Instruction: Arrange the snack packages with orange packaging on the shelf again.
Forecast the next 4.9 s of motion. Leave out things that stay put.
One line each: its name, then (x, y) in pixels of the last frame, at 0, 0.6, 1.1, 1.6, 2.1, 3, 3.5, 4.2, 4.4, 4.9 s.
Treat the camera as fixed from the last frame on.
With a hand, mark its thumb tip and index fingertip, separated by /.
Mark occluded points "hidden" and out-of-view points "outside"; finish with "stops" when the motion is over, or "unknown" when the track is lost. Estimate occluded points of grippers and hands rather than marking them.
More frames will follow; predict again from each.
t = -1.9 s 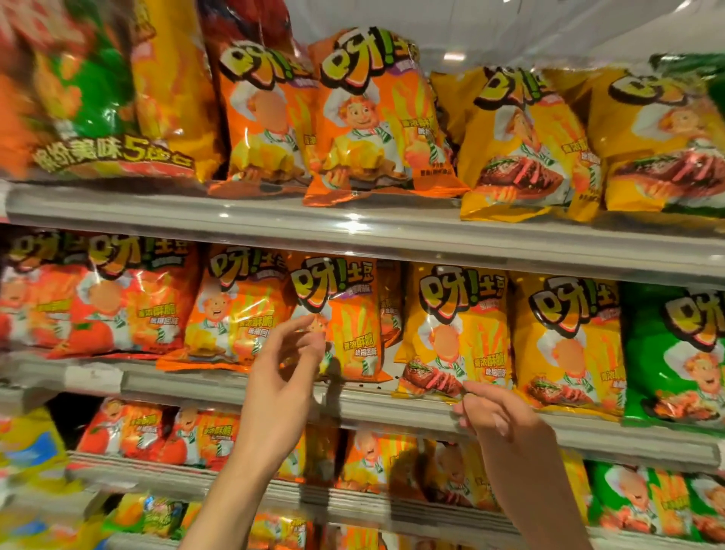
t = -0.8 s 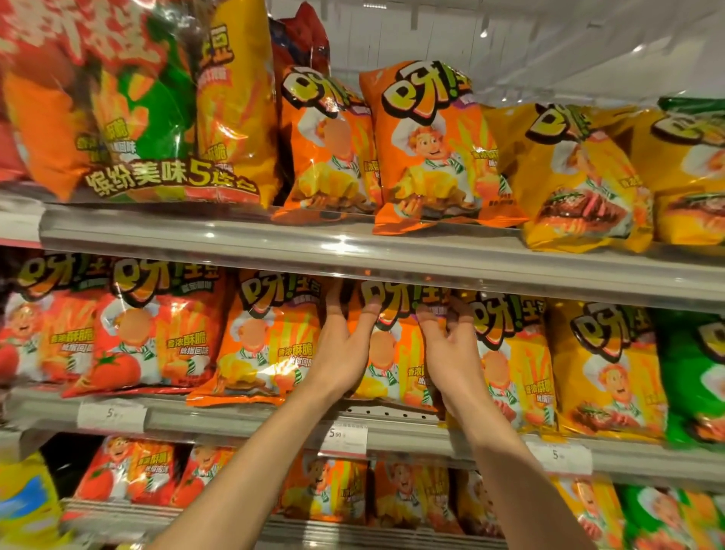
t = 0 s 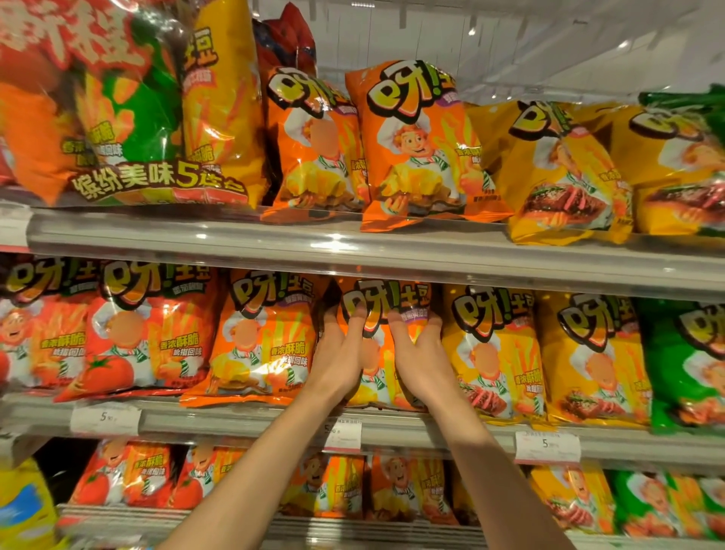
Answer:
orange snack bag: (262, 336) (262, 336) (262, 336) (262, 336) (262, 336) (270, 333) (265, 332) (271, 335) (275, 334) (284, 332)
left hand: (361, 303)/(335, 301) (365, 297)/(335, 292) (385, 333)/(345, 291) (426, 354)/(383, 298) (375, 352)/(354, 310) (245, 349)/(238, 314) (222, 320)/(213, 291) (218, 265)/(225, 261) (234, 303)/(214, 281) (256, 319)/(234, 295)
right hand: (394, 310)/(433, 309) (397, 304)/(431, 310) (430, 320)/(446, 298) (451, 348)/(477, 319) (469, 372)/(475, 352) (290, 331)/(307, 316) (268, 292)/(310, 283) (293, 280)/(316, 286) (303, 287)/(328, 290) (278, 335)/(318, 318)

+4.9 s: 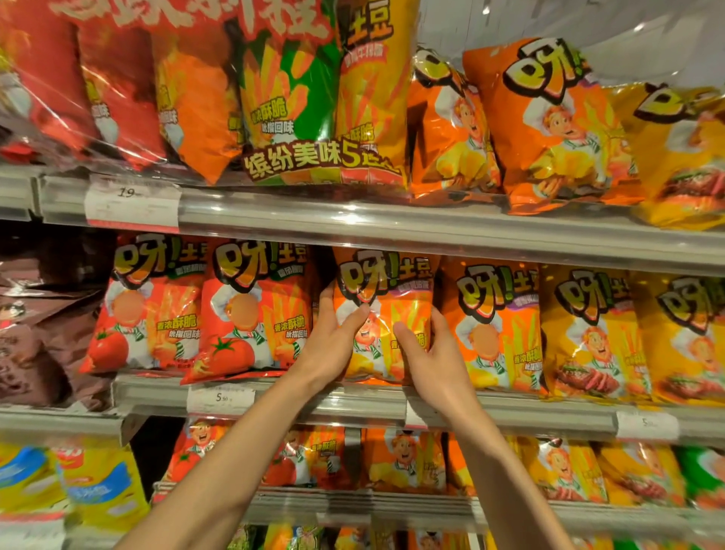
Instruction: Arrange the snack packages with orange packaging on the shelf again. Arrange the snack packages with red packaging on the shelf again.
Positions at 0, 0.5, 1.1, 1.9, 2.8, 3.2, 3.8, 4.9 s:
red tomato snack bag: (256, 310) (256, 310) (256, 310) (256, 310) (258, 309) (272, 307) (283, 309) (288, 311)
left hand: (366, 303)/(330, 280) (374, 298)/(326, 277) (369, 311)/(337, 269) (275, 370)/(283, 357) (224, 314)/(208, 269) (232, 310)/(218, 265) (263, 283)/(233, 268) (271, 283)/(245, 256)
right hand: (394, 318)/(418, 302) (398, 298)/(424, 295) (413, 336)/(435, 306) (428, 393)/(429, 385) (285, 315)/(312, 294) (298, 289)/(334, 272) (291, 291)/(339, 286) (314, 321)/(339, 284)

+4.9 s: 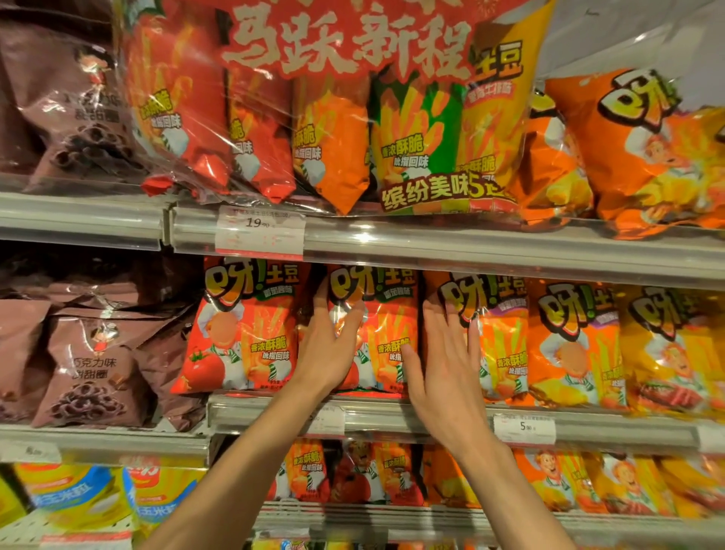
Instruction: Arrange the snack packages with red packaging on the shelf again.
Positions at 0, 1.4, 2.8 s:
red tomato snack bag: (374, 330) (350, 331) (350, 331)
left hand: (360, 304)/(327, 276) (222, 322)/(210, 285) (232, 309)/(199, 268)
right hand: (409, 341)/(426, 304) (262, 336)/(298, 308) (261, 311)/(302, 283)

